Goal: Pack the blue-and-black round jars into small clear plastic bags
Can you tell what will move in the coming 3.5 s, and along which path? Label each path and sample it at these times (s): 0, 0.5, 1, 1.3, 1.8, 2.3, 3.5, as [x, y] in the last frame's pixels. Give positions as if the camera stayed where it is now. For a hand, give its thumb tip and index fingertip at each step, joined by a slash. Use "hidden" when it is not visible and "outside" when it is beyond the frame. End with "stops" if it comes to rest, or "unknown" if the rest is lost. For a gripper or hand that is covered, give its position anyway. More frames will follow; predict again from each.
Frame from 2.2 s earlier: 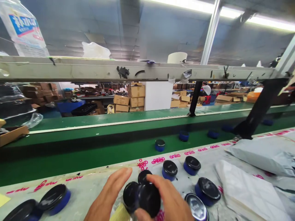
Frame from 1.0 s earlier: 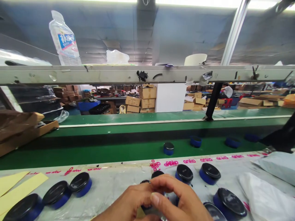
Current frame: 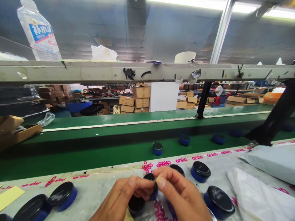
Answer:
blue jar with black lid: [158, 149] [156, 147] [145, 160] [134, 170] [133, 172] [135, 171] [138, 172]
right hand: [159, 176]/[158, 183] [179, 151]/[177, 153] [159, 153]/[160, 163] [139, 163]/[141, 173] [138, 166]/[139, 176] [140, 167]/[140, 176] [143, 166]/[142, 166]

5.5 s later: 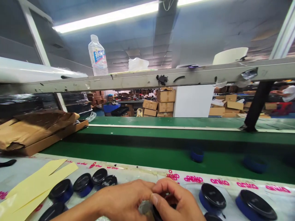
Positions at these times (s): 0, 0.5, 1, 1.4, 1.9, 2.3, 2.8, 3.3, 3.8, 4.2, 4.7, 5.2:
blue jar with black lid: [197, 155] [197, 155] [201, 145] [214, 167] [199, 174] [194, 178] [197, 192] [182, 175] [184, 176] [183, 177] [185, 178] [185, 179]
left hand: outside [176, 172]/[187, 164] [207, 153]/[204, 145] [221, 159]/[213, 151] [215, 193]/[201, 161] [214, 192]/[196, 164] [199, 209]/[204, 180] [193, 180]/[178, 160] [186, 182]/[182, 162] [187, 182]/[182, 165] [188, 183]/[184, 167] [189, 184]/[184, 166]
right hand: [153, 197]/[154, 200] [202, 174]/[200, 182] [240, 167]/[236, 169] [258, 166]/[246, 168] [230, 172]/[221, 175] [226, 168]/[214, 169] [233, 172]/[217, 170] [198, 176]/[194, 185] [194, 174]/[193, 183] [192, 175]/[191, 184] [193, 177]/[191, 184] [194, 177]/[193, 184]

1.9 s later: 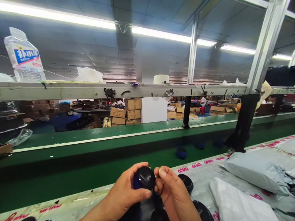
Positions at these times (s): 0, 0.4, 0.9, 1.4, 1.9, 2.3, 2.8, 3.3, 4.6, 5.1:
blue jar with black lid: [144, 179] [140, 185] [145, 198] [132, 186] [135, 186] [134, 187] [135, 188] [135, 189] [137, 189] [138, 190]
left hand: [152, 193]/[148, 166] [151, 193]/[145, 170] [145, 216]/[151, 182] [141, 188]/[130, 172] [137, 191]/[134, 172] [138, 191]/[135, 174] [139, 192]/[136, 176] [139, 192]/[135, 175] [140, 190]/[138, 177] [139, 192]/[138, 179]
right hand: [161, 169]/[158, 174] [158, 168]/[154, 171] [160, 170]/[154, 171] [139, 183]/[140, 193] [138, 181]/[139, 191] [137, 183]/[138, 193] [139, 184]/[139, 192] [139, 185]/[140, 191] [139, 188]/[141, 196] [140, 189]/[142, 198]

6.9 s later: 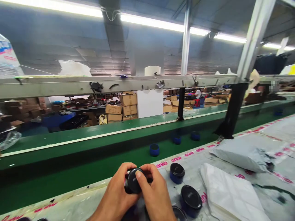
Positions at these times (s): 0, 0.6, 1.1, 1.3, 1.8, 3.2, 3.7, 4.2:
blue jar with black lid: [134, 180] [168, 177] [170, 184] [168, 184] stops
small clear plastic bag: hidden hidden hidden hidden [233, 192] [191, 208] outside outside
left hand: [139, 189]/[137, 170] [169, 192]/[172, 169] [176, 196]/[175, 176] [174, 197]/[174, 172] [195, 204]/[198, 184] outside outside outside
right hand: [138, 175]/[139, 171] [215, 167]/[209, 170] [241, 218]/[232, 202] [245, 216]/[233, 205] [249, 214]/[246, 218] unknown

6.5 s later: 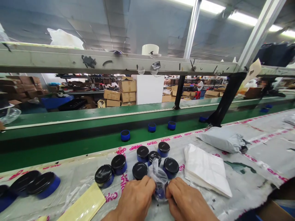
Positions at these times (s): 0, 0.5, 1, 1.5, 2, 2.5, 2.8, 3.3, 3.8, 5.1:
blue jar with black lid: [159, 189] [164, 186] [164, 185] [168, 178] [171, 179] [171, 149] [174, 145] [179, 138] stops
small clear plastic bag: [158, 179] [162, 179] [166, 180] [170, 179] [177, 186] [180, 149] [179, 144] [178, 137] stops
small clear plastic bag: hidden hidden hidden hidden [205, 163] [205, 164] [206, 161] [206, 162] [183, 142] [169, 153]
left hand: [143, 191]/[152, 195] [149, 195]/[158, 190] [158, 193]/[166, 175] [164, 183]/[168, 187] [160, 192]/[170, 193] [183, 139]/[185, 139] [185, 139]/[182, 135] [223, 164]/[209, 167] [171, 144]/[175, 145] [166, 163]/[167, 168]
right hand: [176, 196]/[170, 201] [177, 185]/[172, 187] [184, 173]/[174, 169] [203, 173]/[200, 167] [212, 180]/[201, 177] [213, 171]/[209, 173] [225, 161]/[219, 166] [214, 166]/[209, 164] [195, 154]/[192, 154] [186, 167]/[183, 171]

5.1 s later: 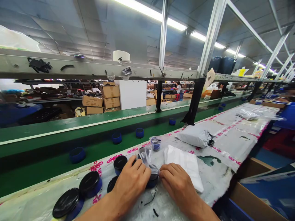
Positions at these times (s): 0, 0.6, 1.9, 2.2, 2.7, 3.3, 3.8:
blue jar with black lid: [152, 177] [153, 175] [158, 153] [158, 157] [157, 154] stops
small clear plastic bag: [147, 160] [150, 170] [160, 153] [159, 155] [157, 152] stops
small clear plastic bag: hidden hidden [179, 164] [179, 164] [178, 166] [175, 184] [144, 143]
left hand: [144, 172]/[144, 177] [148, 185]/[146, 186] [159, 161]/[161, 156] [157, 147]/[156, 144] [170, 181]/[169, 179] [185, 172]/[173, 178] [129, 152]/[132, 154]
right hand: [163, 172]/[160, 177] [160, 187]/[162, 190] [176, 166]/[175, 161] [183, 173]/[180, 174] [180, 170]/[183, 176] [177, 174]/[177, 177] [145, 159]/[140, 161]

